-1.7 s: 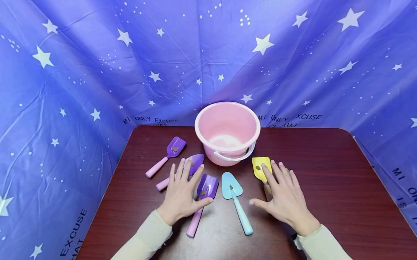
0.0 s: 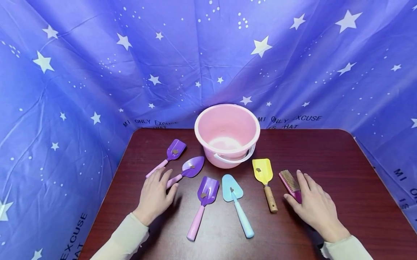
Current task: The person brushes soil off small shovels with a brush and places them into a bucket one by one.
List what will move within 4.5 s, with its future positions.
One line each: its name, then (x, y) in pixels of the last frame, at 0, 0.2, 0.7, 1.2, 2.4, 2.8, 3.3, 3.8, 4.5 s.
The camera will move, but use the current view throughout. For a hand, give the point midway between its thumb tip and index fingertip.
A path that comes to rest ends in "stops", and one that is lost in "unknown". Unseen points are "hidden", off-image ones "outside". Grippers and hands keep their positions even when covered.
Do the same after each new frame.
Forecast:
pink scrub brush: (295, 192) (295, 192) (295, 192) (295, 192) (295, 191) (295, 191) (295, 191) (295, 187) (288, 183)
left hand: (178, 178) (175, 177) (168, 173) (164, 172) (160, 171) (161, 170) (163, 170) stops
right hand: (298, 183) (300, 184) (305, 191) (304, 198) (306, 203) (307, 204) (309, 203) (308, 198) (300, 193)

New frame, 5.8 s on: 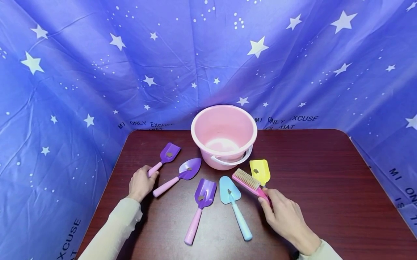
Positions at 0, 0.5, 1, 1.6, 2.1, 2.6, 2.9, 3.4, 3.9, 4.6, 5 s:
purple square shovel with pink handle: (162, 162) (161, 161) (165, 162) (171, 171) (173, 182) (174, 186) (173, 191) (174, 195) (174, 199) stops
pink scrub brush: (257, 190) (241, 192) (235, 191) (230, 188) (224, 189) (219, 190) (216, 191) (209, 192) (199, 198) (193, 202) (194, 202)
left hand: (159, 172) (157, 172) (161, 174) (165, 185) (165, 195) (166, 201) (166, 204) (167, 208) (167, 210) stops
right hand: (268, 197) (254, 200) (245, 199) (242, 199) (236, 199) (230, 198) (227, 199) (218, 199) (208, 204) (202, 206) (201, 205)

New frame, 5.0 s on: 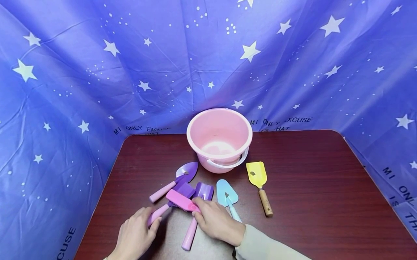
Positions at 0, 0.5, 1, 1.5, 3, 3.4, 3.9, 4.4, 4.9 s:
purple square shovel with pink handle: (170, 204) (169, 205) (169, 207) (169, 208) (166, 208) (165, 209) (164, 209) (163, 210) (160, 208)
pink scrub brush: (190, 206) (190, 205) (191, 202) (193, 199) (192, 204) (194, 199) (197, 197) (197, 194) (200, 190)
left hand: (162, 217) (161, 218) (161, 220) (161, 220) (158, 220) (157, 221) (156, 222) (154, 224) (152, 222)
right hand: (197, 209) (197, 207) (197, 205) (199, 202) (200, 206) (203, 202) (204, 200) (206, 197) (209, 193)

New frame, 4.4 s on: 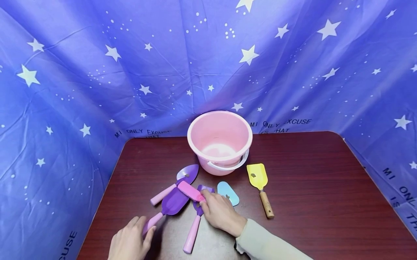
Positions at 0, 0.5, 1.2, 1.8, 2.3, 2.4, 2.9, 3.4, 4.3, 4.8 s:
purple square shovel with pink handle: (164, 212) (161, 210) (158, 205) (161, 202) (166, 202) (167, 203) (167, 206) (168, 207) stops
pink scrub brush: (198, 196) (201, 192) (201, 193) (197, 208) (190, 216) (190, 214) (199, 200) (205, 192) (197, 208) (200, 201)
left hand: (155, 226) (153, 224) (151, 220) (154, 219) (159, 219) (159, 220) (159, 223) (159, 225) (163, 220) (162, 223)
right hand: (207, 199) (209, 195) (212, 200) (205, 212) (200, 219) (200, 217) (208, 205) (214, 197) (206, 211) (210, 205)

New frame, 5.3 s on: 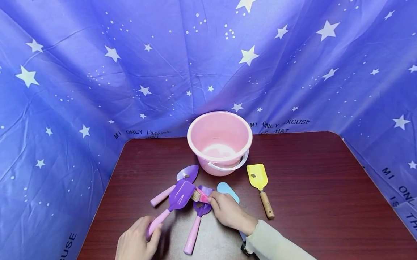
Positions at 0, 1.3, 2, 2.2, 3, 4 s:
purple square shovel with pink handle: (170, 209) (162, 202) (158, 183) (159, 177) (181, 157) (198, 147)
pink scrub brush: (205, 199) (223, 193) (242, 192) (245, 192) (256, 194) (262, 194)
left hand: (161, 226) (153, 217) (148, 199) (149, 193) (171, 169) (191, 155)
right hand: (214, 202) (234, 197) (254, 197) (258, 197) (268, 200) (275, 201)

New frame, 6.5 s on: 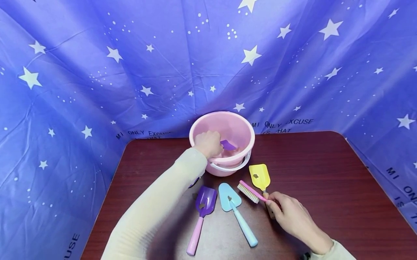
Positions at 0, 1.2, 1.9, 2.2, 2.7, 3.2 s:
left hand: (224, 147) (223, 148) (218, 140) (215, 141) (205, 149) (195, 167)

